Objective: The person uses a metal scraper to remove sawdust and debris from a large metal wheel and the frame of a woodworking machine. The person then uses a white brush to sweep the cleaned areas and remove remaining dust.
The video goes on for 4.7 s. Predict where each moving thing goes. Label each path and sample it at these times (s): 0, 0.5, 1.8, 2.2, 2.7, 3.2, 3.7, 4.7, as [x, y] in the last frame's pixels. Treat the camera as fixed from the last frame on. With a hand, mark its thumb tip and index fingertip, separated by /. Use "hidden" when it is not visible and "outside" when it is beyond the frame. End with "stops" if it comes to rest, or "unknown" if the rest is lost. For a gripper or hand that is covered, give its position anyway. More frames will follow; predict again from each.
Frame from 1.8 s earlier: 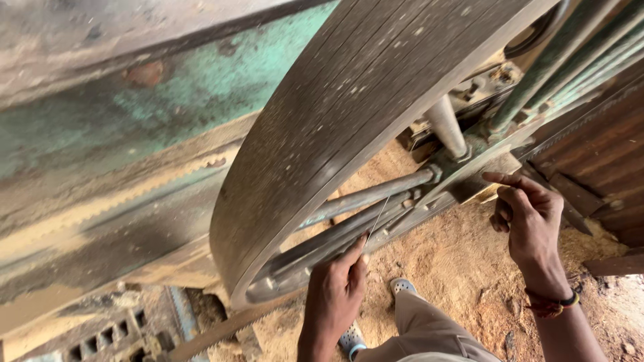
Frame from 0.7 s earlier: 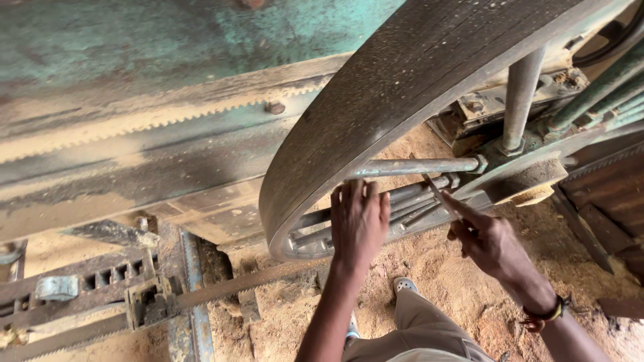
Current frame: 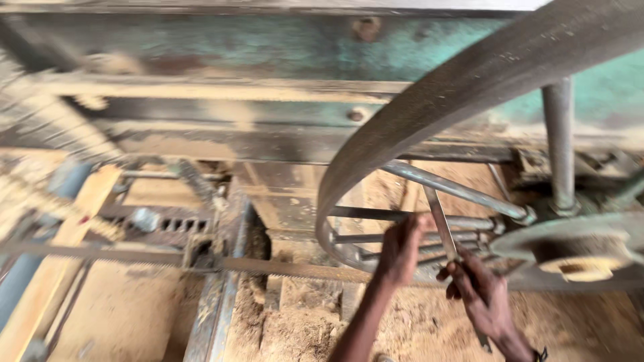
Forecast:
flat steel ruler used as a scraper: [453, 256] [371, 242] [57, 185] [60, 191] [71, 188] [76, 182] [108, 183] [66, 161]
left hand: [418, 221]/[431, 225] [335, 211]/[340, 206] [71, 117]/[66, 117] [68, 107]/[78, 116] [84, 126]/[69, 117] [84, 117]/[72, 113] [122, 112]/[102, 103] [110, 110]/[127, 100]
right hand: [454, 267]/[454, 246] [398, 267]/[387, 256] [366, 144]/[361, 134] [370, 146]/[366, 135] [360, 145]/[351, 132] [257, 109]/[263, 107] [230, 80]/[233, 67] [236, 100]/[229, 60]

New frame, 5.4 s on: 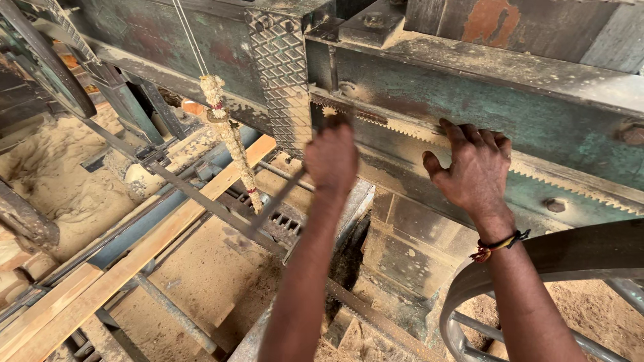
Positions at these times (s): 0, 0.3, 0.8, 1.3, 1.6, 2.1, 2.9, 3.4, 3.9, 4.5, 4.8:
flat steel ruler used as a scraper: [298, 175] [361, 205] [306, 191] [439, 245] [469, 248] [513, 253] [529, 310] [529, 317] [524, 341] [471, 260] [476, 261]
left hand: [341, 128]/[339, 134] [422, 157]/[414, 154] [358, 134]/[352, 138] [446, 180]/[444, 178] [421, 178]/[411, 160] [461, 193]/[474, 155] [533, 218]/[584, 213] [515, 211]/[560, 204] [366, 142]/[363, 110] [368, 141]/[370, 109] [345, 142]/[342, 103]
right hand: [430, 158]/[446, 123] [439, 157]/[442, 132] [496, 208]/[494, 171] [468, 235]/[488, 196] [463, 244]/[458, 240] [505, 251]/[518, 228] [527, 303]/[547, 274] [529, 298]/[571, 258] [542, 296]/[581, 256] [481, 237]/[518, 197] [479, 231]/[514, 197]

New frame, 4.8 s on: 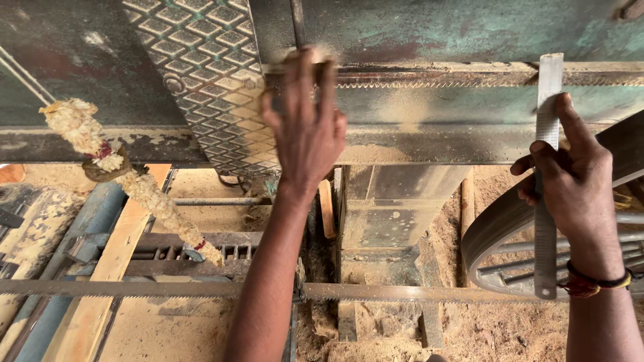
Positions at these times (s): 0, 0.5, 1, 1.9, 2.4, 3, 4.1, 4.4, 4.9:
flat steel ruler used as a scraper: [546, 177] [540, 178] [531, 182] outside outside outside outside outside outside
left hand: [335, 107]/[323, 57] [352, 109]/[324, 61] [411, 89]/[412, 48] [599, 98]/outside [594, 87]/outside [625, 109]/outside [626, 103]/[628, 56] [616, 107]/[624, 45] [607, 112]/[629, 31]
right hand: [538, 146]/[562, 95] [535, 146]/[558, 98] [531, 135]/[555, 89] outside outside outside outside outside outside

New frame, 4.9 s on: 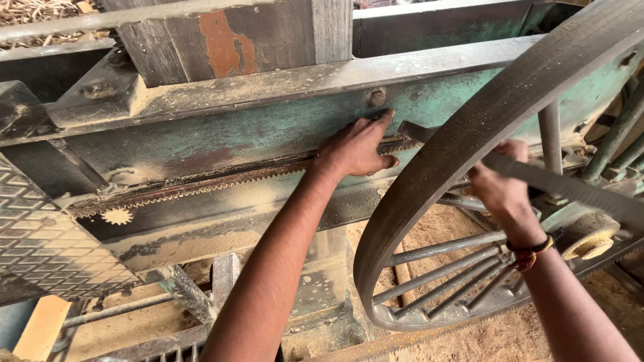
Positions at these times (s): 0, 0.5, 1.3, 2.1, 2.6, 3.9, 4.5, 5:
flat steel ruler used as a scraper: [533, 176] [519, 168] [522, 163] [511, 167] [516, 163] [445, 229] [426, 226] [401, 237]
left hand: [397, 164]/[387, 107] [397, 163]/[390, 103] [397, 166]/[393, 104] [397, 166]/[402, 117] [397, 167]/[403, 110] [320, 183]/[296, 147] [317, 189]/[291, 154] [319, 190]/[293, 151]
right hand: [484, 147]/[487, 154] [480, 151]/[483, 161] [484, 147]/[488, 149] [487, 139]/[486, 152] [492, 140]/[489, 149] [411, 162]/[412, 159] [391, 167]/[390, 163] [382, 173]/[382, 177]

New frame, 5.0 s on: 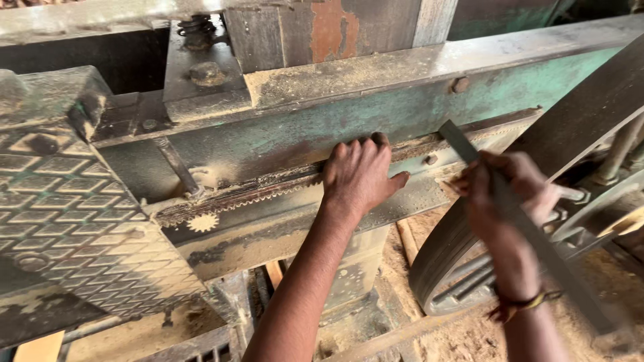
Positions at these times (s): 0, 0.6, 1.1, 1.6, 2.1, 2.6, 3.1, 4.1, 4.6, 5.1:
flat steel ruler used as a scraper: [518, 219] [510, 230] [565, 189] [527, 214] [545, 182] [484, 206] [508, 193] [441, 194] [383, 214] [359, 213]
left hand: [403, 178]/[369, 139] [399, 177]/[366, 154] [359, 188]/[328, 144] [359, 181]/[323, 159] [361, 181]/[321, 166] [360, 178]/[322, 159] [350, 181]/[312, 163] [266, 209]/[222, 176] [223, 216]/[202, 177] [225, 218]/[200, 179]
right hand: [490, 156]/[487, 160] [462, 166]/[456, 167] [515, 141]/[507, 151] [482, 163]/[477, 162] [488, 142]/[483, 145] [434, 158]/[430, 158] [450, 151]/[445, 148] [365, 163]/[360, 160] [313, 179]/[310, 183] [285, 182]/[281, 182]

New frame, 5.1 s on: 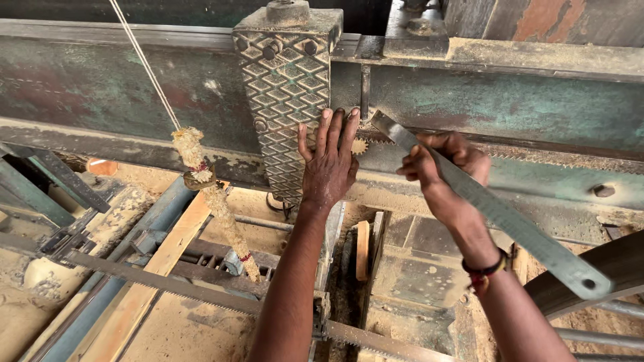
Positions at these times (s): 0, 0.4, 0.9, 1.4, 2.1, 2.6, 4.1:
flat steel ruler used as a scraper: [481, 199] [473, 224] [464, 207] [481, 196] [472, 194] [470, 195] [523, 291]
left hand: [351, 157]/[352, 114] [361, 154]/[355, 114] [375, 164]/[357, 116] [379, 162]/[361, 117] [377, 163]/[360, 117] [378, 162]/[361, 116] [378, 220]/[366, 181]
right hand: [425, 141]/[422, 139] [417, 186]/[416, 182] [416, 178]/[417, 172] [433, 169]/[433, 167] [419, 165]/[417, 161] [414, 167]/[411, 162] [514, 242]/[517, 236]

